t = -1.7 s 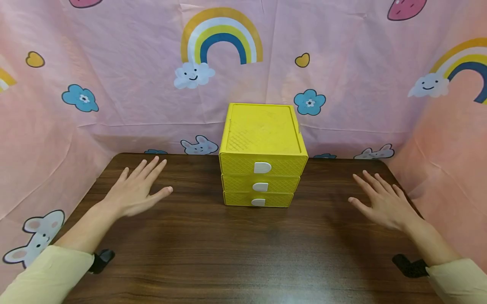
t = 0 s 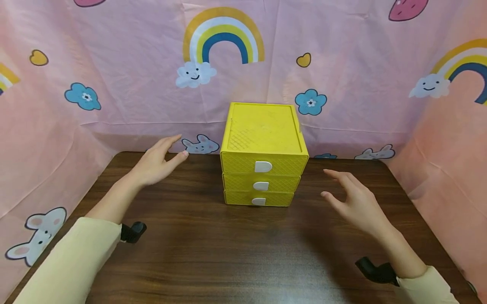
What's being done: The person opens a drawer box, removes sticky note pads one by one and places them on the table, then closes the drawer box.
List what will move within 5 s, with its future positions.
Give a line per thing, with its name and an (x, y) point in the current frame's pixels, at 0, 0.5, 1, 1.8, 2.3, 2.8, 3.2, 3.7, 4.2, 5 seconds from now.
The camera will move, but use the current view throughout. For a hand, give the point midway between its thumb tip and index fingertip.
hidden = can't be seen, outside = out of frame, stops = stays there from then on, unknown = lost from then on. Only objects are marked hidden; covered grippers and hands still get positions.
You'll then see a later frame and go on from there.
left hand: (177, 143) (189, 133) (204, 128) (220, 127) stops
right hand: (316, 182) (303, 179) (288, 174) (269, 170) (262, 168) (260, 167) (260, 166) (260, 168) (261, 176) (261, 186)

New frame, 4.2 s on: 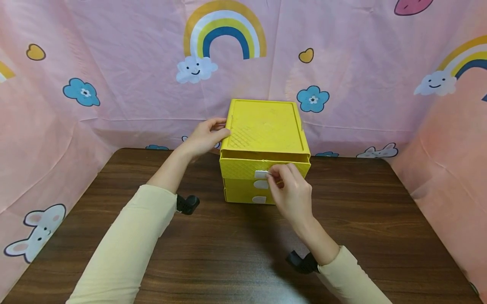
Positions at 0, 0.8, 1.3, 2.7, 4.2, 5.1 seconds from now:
yellow plastic drawer with white handle: (265, 167) (264, 171) (264, 174) (264, 183) (263, 195) (264, 197)
right hand: (262, 174) (262, 185) (261, 189) (263, 205) (264, 231) (264, 237)

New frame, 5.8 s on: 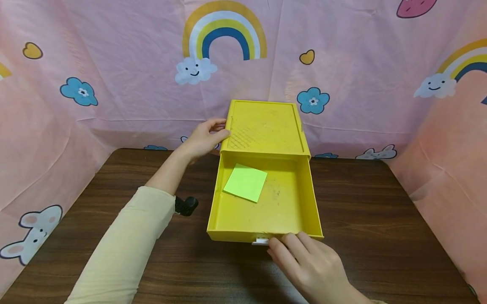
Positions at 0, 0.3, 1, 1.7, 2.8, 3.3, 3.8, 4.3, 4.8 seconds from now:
right hand: (263, 244) (266, 245) (275, 223) (268, 200) (237, 184) (232, 183) (229, 185) (229, 186) (234, 187)

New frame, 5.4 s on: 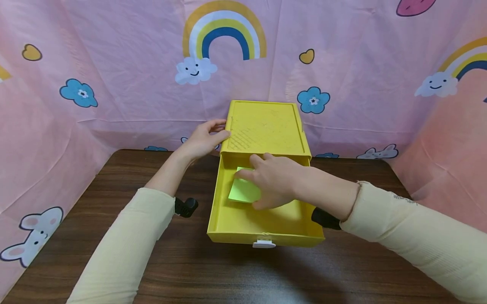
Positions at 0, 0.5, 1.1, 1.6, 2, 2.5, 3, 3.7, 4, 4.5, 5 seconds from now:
green sticky note pad: (247, 187) (257, 184) (284, 175) (310, 169) (329, 165) (338, 170) (329, 180) (323, 196) (322, 204) (320, 207) hidden
right hand: (237, 190) (246, 191) (272, 181) (297, 175) (314, 171) (324, 175) (316, 184) (310, 198) (305, 204) (301, 208) (299, 213)

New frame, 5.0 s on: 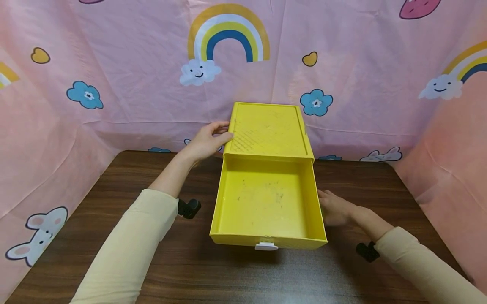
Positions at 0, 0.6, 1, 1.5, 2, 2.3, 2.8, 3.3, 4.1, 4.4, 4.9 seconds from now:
right hand: (301, 215) (300, 218) (300, 219) (300, 219) (301, 220) (301, 219) (301, 200) (311, 195) (317, 186) (317, 187) (303, 196)

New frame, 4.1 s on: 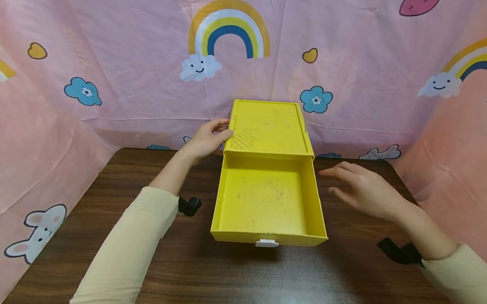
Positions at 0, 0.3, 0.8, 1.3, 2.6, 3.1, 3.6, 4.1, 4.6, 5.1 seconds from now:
yellow plastic drawer with white handle: (269, 200) (269, 200) (269, 200) (269, 200) (269, 200) (268, 200) (268, 201) (269, 197) (269, 192) (269, 185)
right hand: (317, 183) (317, 184) (304, 192) (288, 211) (253, 249) (251, 248) (252, 244) (255, 236) (257, 223) (259, 207)

